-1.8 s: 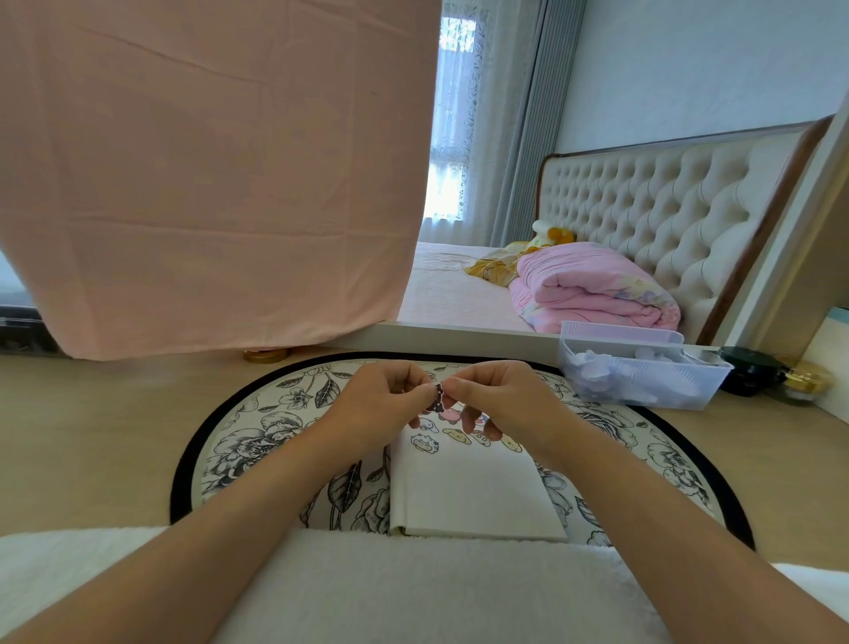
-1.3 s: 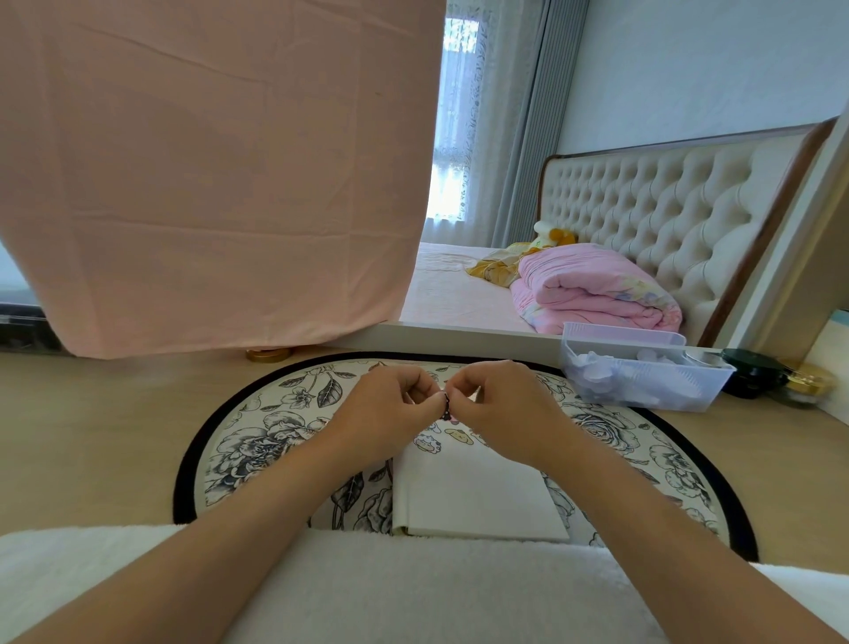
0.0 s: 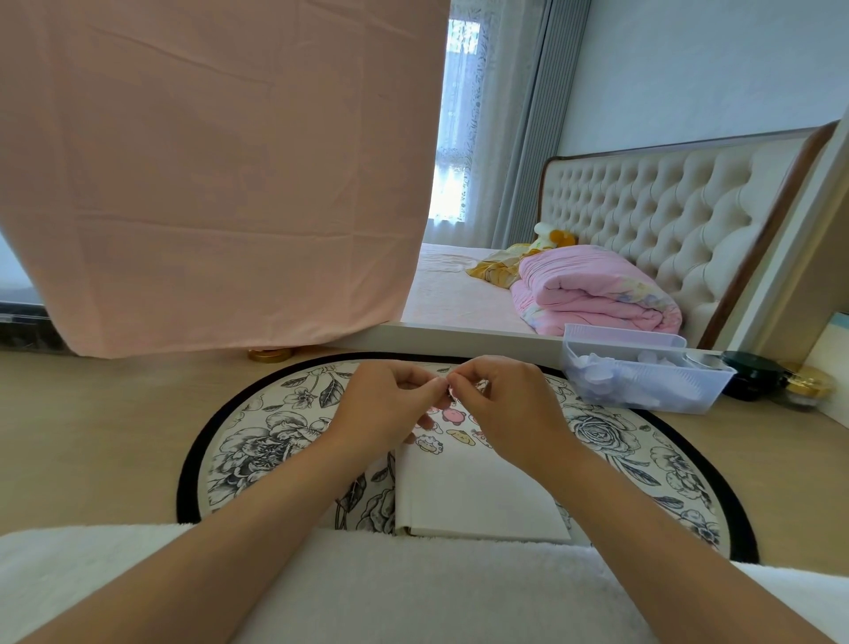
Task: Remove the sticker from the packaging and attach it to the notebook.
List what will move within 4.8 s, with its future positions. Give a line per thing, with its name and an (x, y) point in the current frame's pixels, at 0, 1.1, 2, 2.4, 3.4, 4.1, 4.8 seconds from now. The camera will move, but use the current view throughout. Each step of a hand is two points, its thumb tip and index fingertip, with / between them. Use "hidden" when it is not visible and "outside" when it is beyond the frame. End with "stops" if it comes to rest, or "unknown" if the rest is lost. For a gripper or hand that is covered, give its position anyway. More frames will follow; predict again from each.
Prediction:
black cartoon sticker: (447, 386) (443, 384) (518, 356) (546, 362) (460, 368) stops
sticker backing paper: hidden hidden (533, 355) (629, 341) hidden hidden hidden
left hand: (446, 377)/(449, 390) (437, 378)/(442, 388) (507, 351)/(511, 362) (536, 357)/(540, 369) (455, 370)/(457, 385) (449, 360)/(452, 370) (448, 357)/(456, 369)
right hand: (452, 373)/(443, 387) (450, 375)/(442, 383) (534, 343)/(533, 358) (632, 337)/(625, 339) (468, 368)/(470, 371) (469, 370)/(460, 374) (470, 364)/(469, 373)

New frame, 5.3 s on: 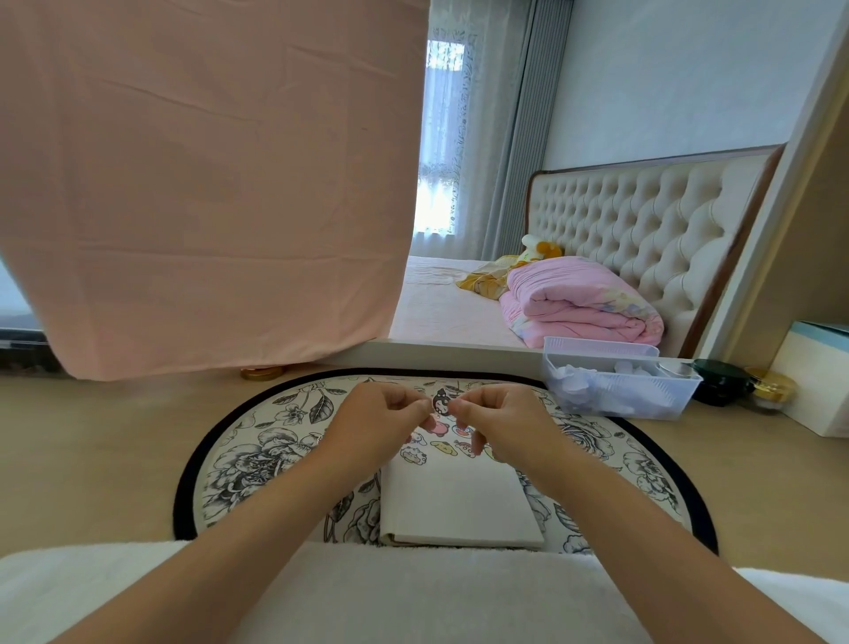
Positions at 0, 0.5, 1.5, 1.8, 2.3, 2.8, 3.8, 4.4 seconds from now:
black cartoon sticker: (442, 401) (444, 455) (442, 466) stops
left hand: (429, 398)/(438, 412) (424, 459)/(426, 422) (425, 470)/(444, 471) (429, 474)/(447, 460) (432, 479)/(439, 477) (436, 480)/(459, 469) (421, 458)/(435, 422) (324, 438)/(335, 411)
right hand: (450, 404)/(453, 418) (443, 448)/(462, 466) (446, 452)/(458, 428) (461, 480)/(444, 462) (462, 481)/(444, 456) (464, 483)/(444, 458) (467, 472)/(451, 453) (341, 434)/(336, 424)

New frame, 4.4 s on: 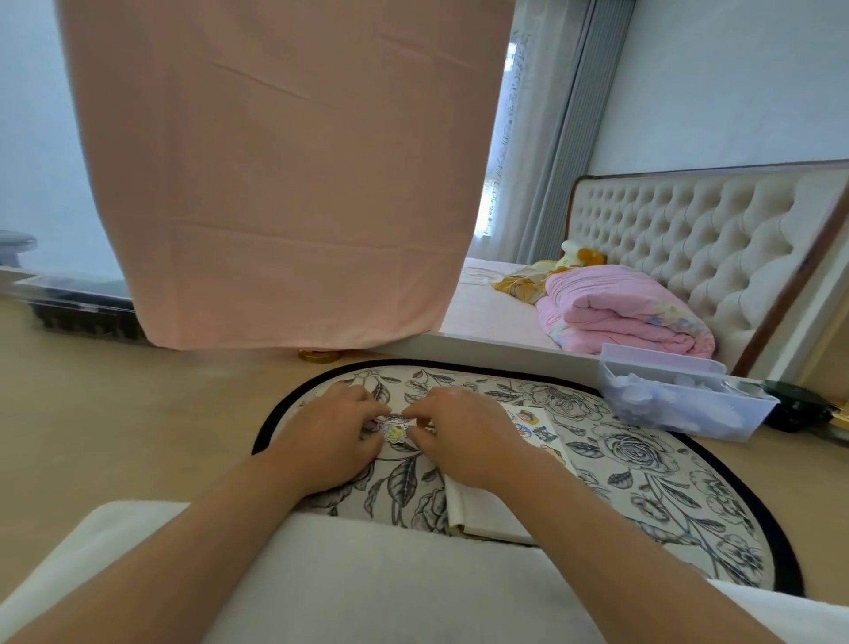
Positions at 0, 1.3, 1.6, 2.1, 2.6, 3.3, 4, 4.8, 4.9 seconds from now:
yellow cartoon sticker: (395, 433) (431, 398) (493, 393) (524, 400) (525, 416) (521, 399) (518, 395) (518, 411) (519, 411)
left hand: (386, 424)/(395, 398) (409, 396)/(417, 387) (486, 384)/(493, 383) (519, 405)/(523, 388) (511, 417)/(514, 398) (518, 393)/(517, 401) (519, 383)/(514, 391) (520, 403)/(518, 412) (521, 403)/(518, 412)
right hand: (406, 420)/(398, 411) (434, 401)/(432, 385) (490, 400)/(494, 392) (531, 396)/(528, 399) (527, 405)/(524, 409) (521, 391)/(517, 396) (520, 380)/(519, 392) (525, 394)/(517, 409) (525, 398)/(518, 415)

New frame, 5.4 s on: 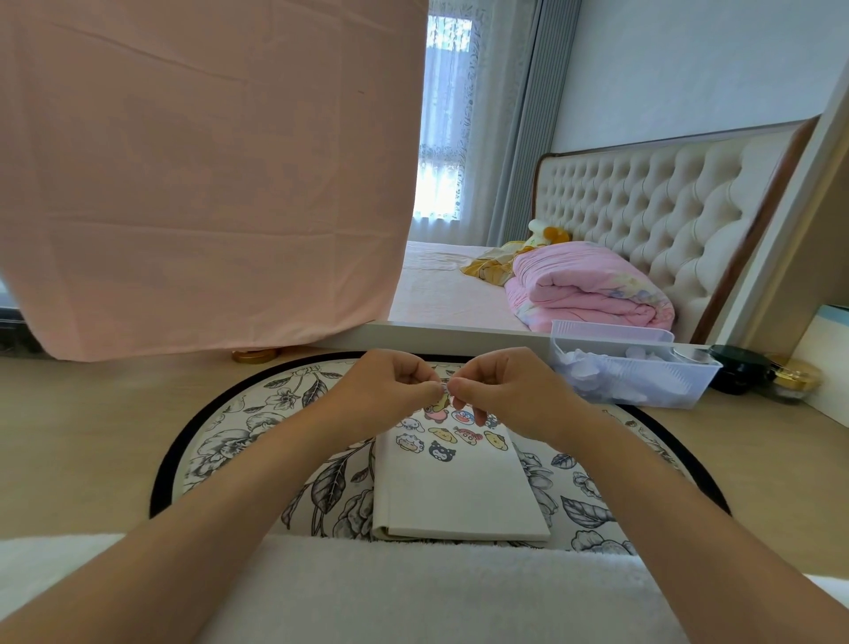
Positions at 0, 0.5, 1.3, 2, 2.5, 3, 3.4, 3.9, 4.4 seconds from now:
yellow cartoon sticker: (444, 396) (441, 395) (438, 391) (436, 398) (436, 401) (437, 399) (442, 384) (439, 386) (442, 378)
left hand: (447, 388)/(446, 399) (440, 388)/(440, 400) (447, 378)/(444, 390) (441, 390)/(436, 400) (442, 392)/(438, 403) (442, 393)/(437, 405) (440, 374)/(434, 376) (438, 379)/(441, 395) (443, 371)/(442, 384)
right hand: (449, 386)/(451, 403) (446, 385)/(445, 408) (446, 373)/(441, 390) (444, 385)/(439, 400) (447, 388)/(441, 404) (450, 388)/(443, 412) (454, 371)/(447, 390) (444, 376)/(438, 394) (447, 373)/(441, 380)

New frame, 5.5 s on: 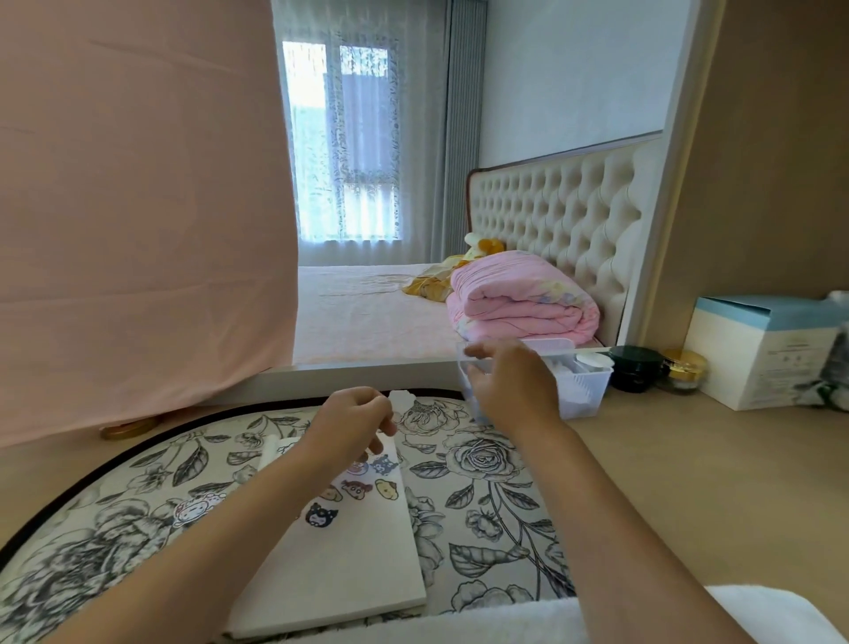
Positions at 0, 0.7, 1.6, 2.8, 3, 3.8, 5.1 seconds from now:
yellow cartoon sticker: (401, 400) (333, 416) (319, 438) (366, 511) (367, 510) (363, 514) (364, 519)
left hand: (382, 410)/(392, 424) (312, 406)/(340, 432) (311, 436)/(312, 452) (335, 490)/(354, 455) (335, 491)/(354, 454) (343, 505)/(379, 499) (350, 546)/(372, 532)
right hand: (469, 364)/(463, 347) (348, 412)/(347, 414) (325, 432)/(330, 437) (360, 499)/(377, 515) (363, 503)/(384, 518) (388, 518)/(359, 490) (385, 536)/(371, 512)

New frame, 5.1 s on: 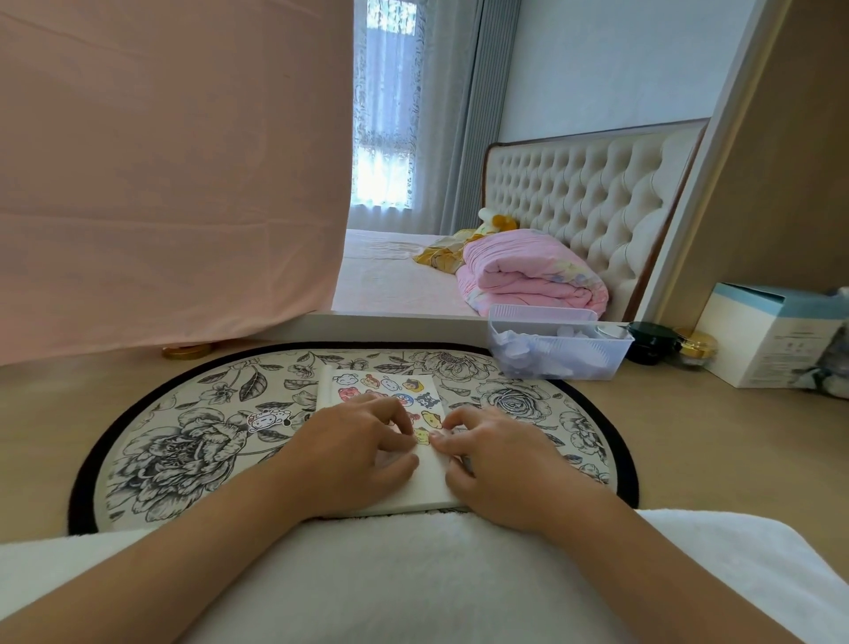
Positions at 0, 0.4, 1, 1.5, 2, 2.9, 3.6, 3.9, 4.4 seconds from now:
white and pink cartoon sticker: (269, 418) (269, 418) (269, 418) (269, 418) (255, 419) (261, 408) (278, 394) (262, 389) (299, 377)
left hand: (420, 451)/(427, 449) (428, 461)/(449, 438) (424, 454)/(426, 427) (268, 403)/(284, 382) (250, 422)/(257, 390) (256, 409)/(255, 402) (263, 419)/(270, 406) (269, 397)/(271, 382) (298, 376)/(293, 380)
right hand: (442, 451)/(424, 434) (438, 453)/(410, 414) (445, 456)/(425, 436) (336, 413)/(322, 396) (254, 417)/(264, 407) (264, 409)/(268, 393) (274, 388)/(279, 390) (257, 387)/(265, 383) (305, 384)/(305, 382)

